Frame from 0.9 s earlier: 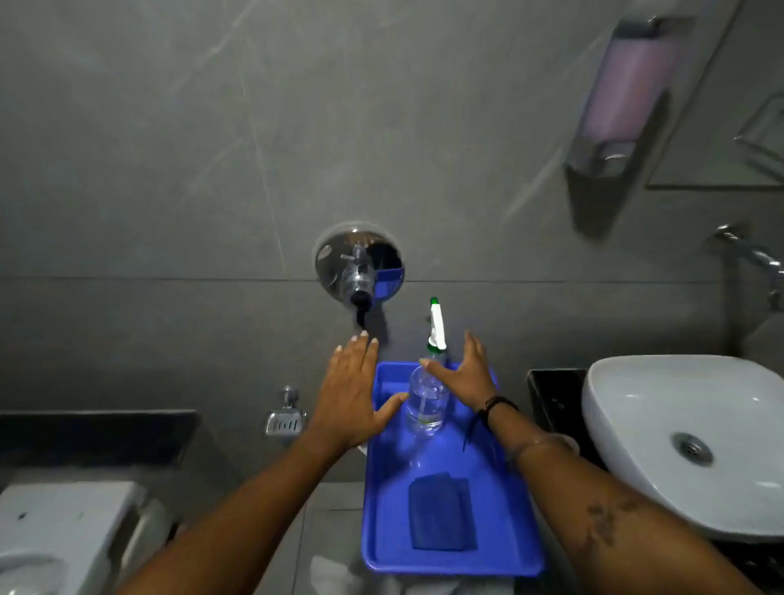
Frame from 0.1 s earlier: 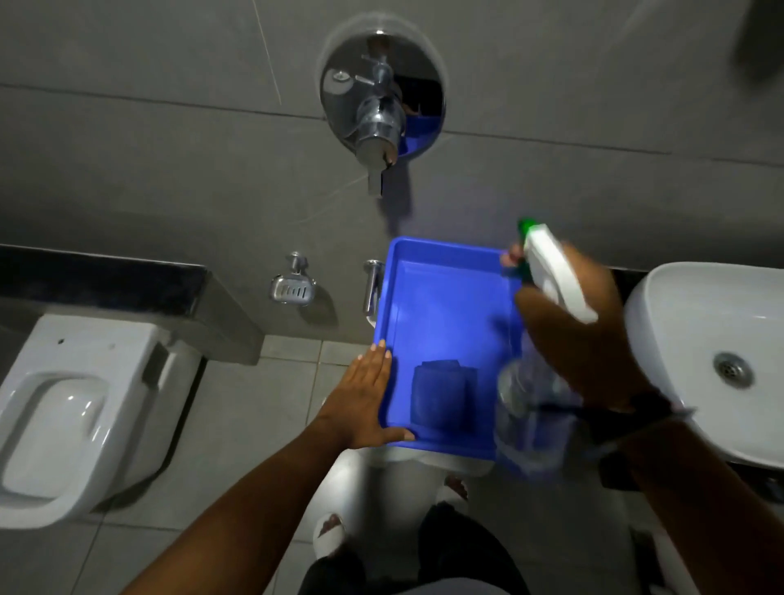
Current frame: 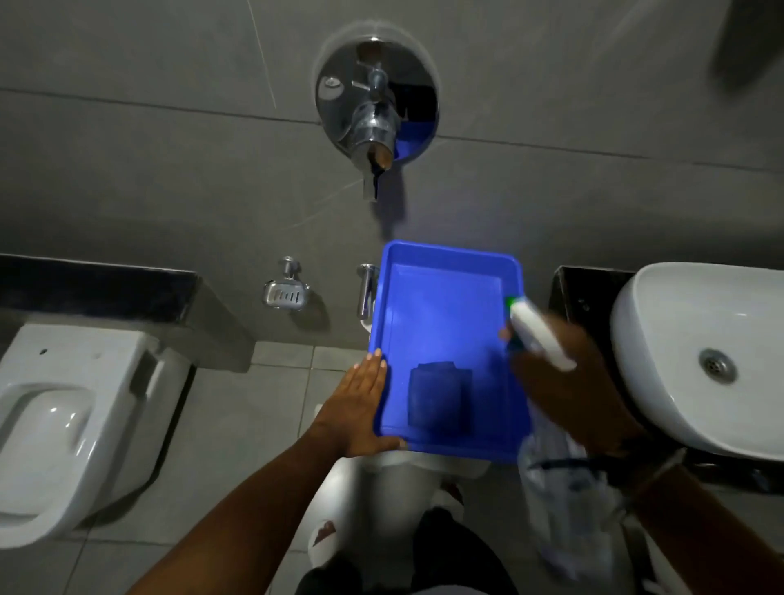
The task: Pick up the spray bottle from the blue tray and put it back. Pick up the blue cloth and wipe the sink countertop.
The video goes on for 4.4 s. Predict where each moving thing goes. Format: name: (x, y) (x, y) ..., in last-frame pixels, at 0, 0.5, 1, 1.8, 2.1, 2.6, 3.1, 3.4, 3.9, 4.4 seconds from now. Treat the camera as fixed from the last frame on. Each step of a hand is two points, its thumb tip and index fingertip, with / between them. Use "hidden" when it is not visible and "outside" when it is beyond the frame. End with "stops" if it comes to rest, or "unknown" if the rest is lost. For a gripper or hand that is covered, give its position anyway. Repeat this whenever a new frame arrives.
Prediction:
clear spray bottle with white and green trigger: (557, 460) (512, 531) (511, 517) (462, 271) stops
folded blue cloth: (439, 396) (439, 396) (439, 396) (439, 396) (439, 396) (439, 390) (458, 377) (517, 420) (594, 397) (633, 466)
left hand: (411, 443)/(384, 358) (415, 449)/(383, 360) (415, 449)/(381, 364) (417, 443)/(380, 361) (418, 416)/(389, 357) (430, 396)/(418, 403) (453, 372)/(460, 369) (521, 421)/(538, 422) (615, 437)/(600, 413) (685, 558)/(652, 474)
right hand: (514, 364)/(506, 359) (453, 433)/(462, 436) (458, 425)/(463, 430) (474, 227)/(471, 202) (463, 232)/(481, 207) (446, 404)/(465, 404) (474, 395)/(499, 400) (544, 441)/(559, 451) outside (757, 388)/(750, 386)

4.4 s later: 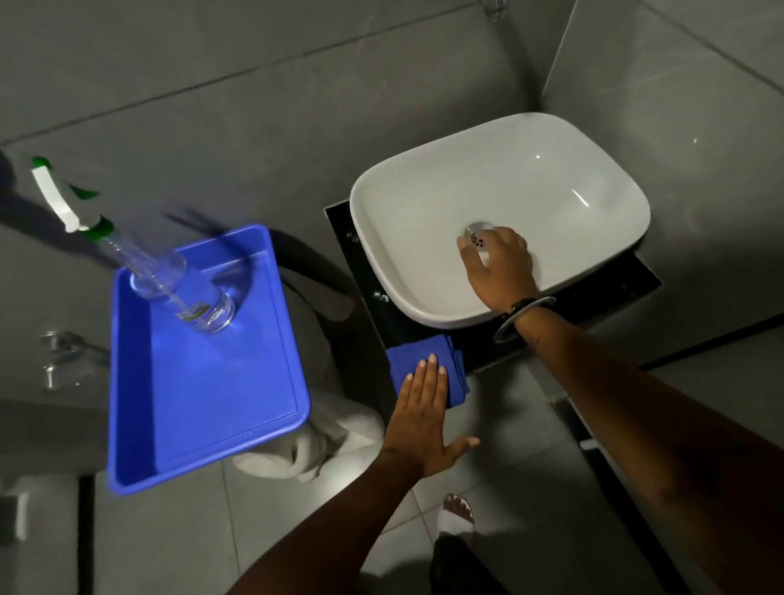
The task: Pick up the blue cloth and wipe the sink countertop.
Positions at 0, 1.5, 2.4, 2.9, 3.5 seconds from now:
folded blue cloth: (428, 371) (416, 356) (563, 318) (519, 337) (329, 411)
left hand: (478, 436)/(440, 370) (456, 435)/(428, 351) (446, 280)/(390, 245) (434, 281)/(383, 244) (285, 381)/(298, 371)
right hand: (464, 247)/(476, 245) (468, 247)/(485, 236) (534, 350)/(567, 311) (466, 380)/(502, 330) (337, 390)/(332, 379)

